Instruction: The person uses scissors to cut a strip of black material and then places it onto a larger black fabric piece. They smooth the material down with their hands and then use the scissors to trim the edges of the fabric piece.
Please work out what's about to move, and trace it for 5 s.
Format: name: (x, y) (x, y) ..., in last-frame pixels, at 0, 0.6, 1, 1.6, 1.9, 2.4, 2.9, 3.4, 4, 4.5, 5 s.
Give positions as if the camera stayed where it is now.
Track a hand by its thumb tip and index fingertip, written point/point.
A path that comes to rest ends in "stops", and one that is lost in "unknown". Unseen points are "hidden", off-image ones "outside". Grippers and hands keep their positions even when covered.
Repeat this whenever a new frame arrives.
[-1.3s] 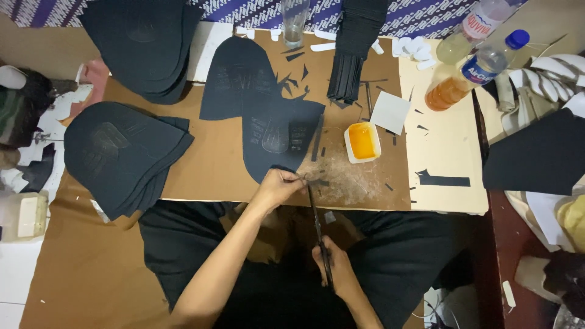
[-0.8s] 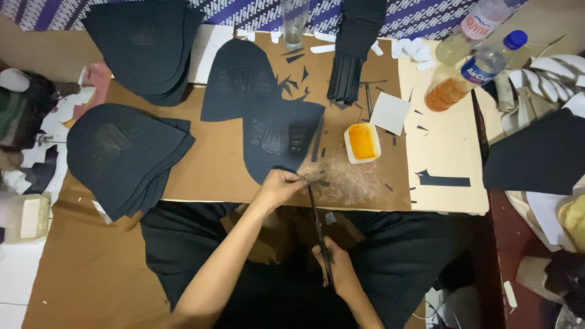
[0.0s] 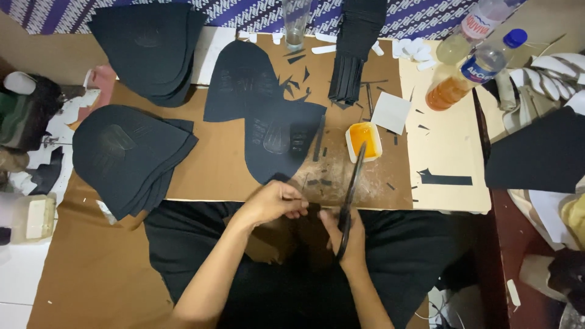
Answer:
large black scissors: (348, 203) (351, 192) (350, 190) (324, 243) (321, 235) (322, 232) (322, 232) (384, 193) (396, 170) stops
thin black strip: (303, 202) (306, 197) (302, 195) (291, 176) (288, 177) (288, 177) (285, 178) (271, 181) (273, 180) (287, 200) (303, 210)
left hand: (309, 204)/(308, 211) (301, 201)/(305, 204) (290, 179)/(302, 190) (296, 178)/(299, 184) (302, 181)/(303, 186) (301, 180)/(303, 185) (300, 180)/(302, 185) (275, 185)/(279, 196) (270, 181)/(273, 180) (288, 196)/(289, 196) (268, 163)/(253, 154)
right hand: (323, 214)/(328, 213) (324, 197)/(336, 205) (320, 197)/(333, 202) (318, 256)/(319, 267) (314, 243)/(317, 253) (316, 241)/(320, 254) (314, 238)/(320, 253) (375, 217)/(388, 208) (392, 192)/(409, 188) (288, 204)/(291, 199) (303, 214)/(303, 213)

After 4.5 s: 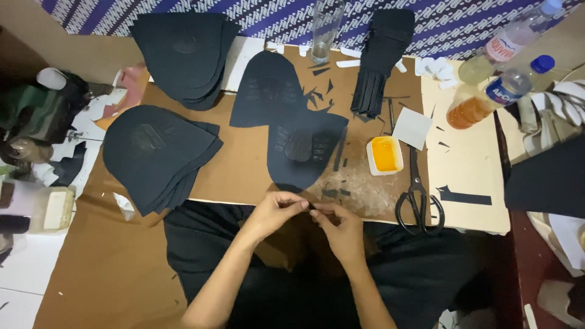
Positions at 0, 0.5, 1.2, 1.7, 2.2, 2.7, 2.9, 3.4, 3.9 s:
thin black strip: (310, 207) (324, 218) (318, 200) (324, 190) (317, 188) (296, 186) (294, 186) (291, 185) (287, 184)
rounded black fabric piece: (302, 146) (302, 144) (221, 168) (276, 176) (266, 174) stops
left hand: (311, 203)/(312, 203) (288, 169)/(273, 160) (191, 149)/(188, 122) (281, 138)/(287, 115) (276, 202)/(276, 183) (278, 208)/(276, 189) (278, 207)/(276, 189) (276, 207)/(280, 185) (277, 209)/(282, 185)
right hand: (311, 211)/(313, 206) (324, 222)/(324, 221) (319, 205)/(322, 206) (323, 196)/(325, 194) (317, 186)/(321, 184) (289, 191)/(291, 186) (291, 189)/(291, 186) stops

